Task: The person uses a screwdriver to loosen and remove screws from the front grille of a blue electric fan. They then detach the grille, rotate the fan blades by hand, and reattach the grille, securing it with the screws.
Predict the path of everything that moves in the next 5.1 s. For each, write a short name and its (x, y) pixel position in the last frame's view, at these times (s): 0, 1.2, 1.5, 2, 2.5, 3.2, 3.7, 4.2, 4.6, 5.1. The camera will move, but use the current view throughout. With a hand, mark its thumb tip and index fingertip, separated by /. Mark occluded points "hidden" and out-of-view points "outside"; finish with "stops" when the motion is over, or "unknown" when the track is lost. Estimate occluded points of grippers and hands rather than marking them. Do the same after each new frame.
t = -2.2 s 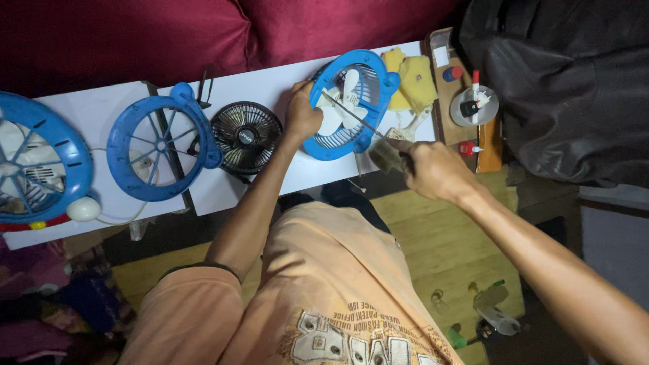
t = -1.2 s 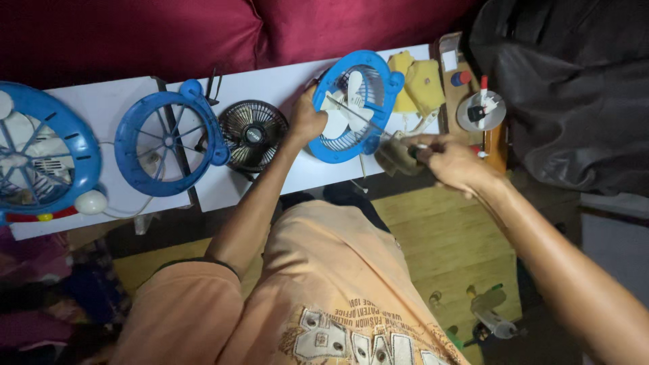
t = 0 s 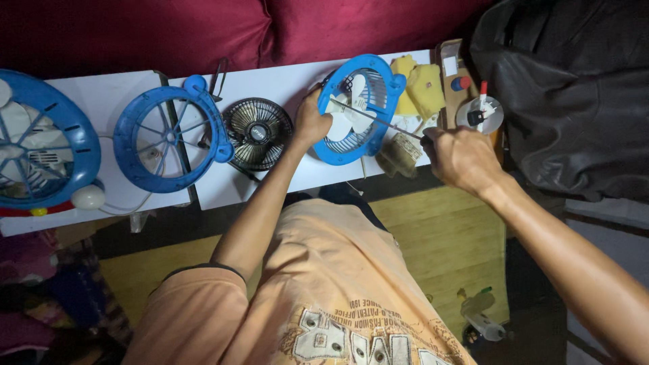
left hand: (326, 114)/(331, 87) (331, 113)/(335, 86) (330, 113)/(334, 86) (330, 116)/(335, 88) (329, 116)/(333, 88) (330, 116)/(333, 87) (329, 86)/(330, 93) (329, 85)/(329, 93) (333, 89)/(334, 96) (327, 91)/(325, 93)
right hand: (440, 148)/(445, 147) (429, 158)/(428, 122) (438, 155)/(428, 124) (428, 157)/(422, 130) (415, 152)/(419, 134) (419, 141)/(422, 136) (414, 135)/(418, 142) (417, 133)/(416, 131) (415, 135)/(419, 134) (398, 138)/(409, 133)

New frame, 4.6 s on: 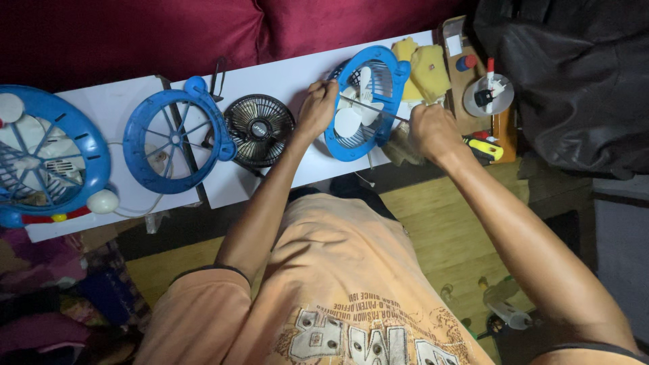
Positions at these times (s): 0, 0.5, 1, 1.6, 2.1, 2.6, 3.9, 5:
left hand: (332, 81)/(335, 89) (326, 84)/(326, 87) (328, 86)/(329, 93) (324, 89)/(325, 98) (324, 87)/(325, 95) (323, 87)/(325, 96) stops
right hand: (419, 122)/(423, 122) (401, 127)/(413, 121) (406, 114)/(407, 114) (398, 114)/(398, 112) (387, 112)/(389, 117) (387, 115)/(385, 113) (385, 114)/(388, 118) (376, 115)/(381, 115)

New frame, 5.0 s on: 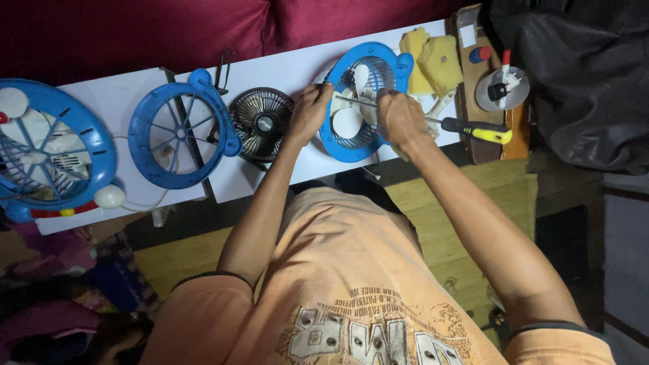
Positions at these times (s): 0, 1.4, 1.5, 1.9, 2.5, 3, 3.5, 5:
blue fan housing with white blades: (363, 101) (364, 102) (360, 103) (351, 102) (342, 100) (349, 100) (347, 103) (354, 95)
long screwdriver with black and yellow handle: (422, 117) (424, 134) (427, 137) (423, 148) (435, 116) (399, 104) (373, 118) (373, 118)
left hand: (329, 84)/(331, 95) (327, 85)/(329, 94) (322, 83)/(325, 95) (323, 101)/(319, 95) (308, 104)/(301, 88) (315, 103)/(305, 97) (314, 106)/(302, 97) (321, 71)/(308, 52)
right hand: (385, 111)/(390, 111) (383, 112)/(382, 115) (386, 116)/(385, 116) (402, 127)/(400, 124) (427, 97)/(428, 94) (406, 81)/(408, 82) (407, 76)/(409, 82) (347, 116)/(361, 84)

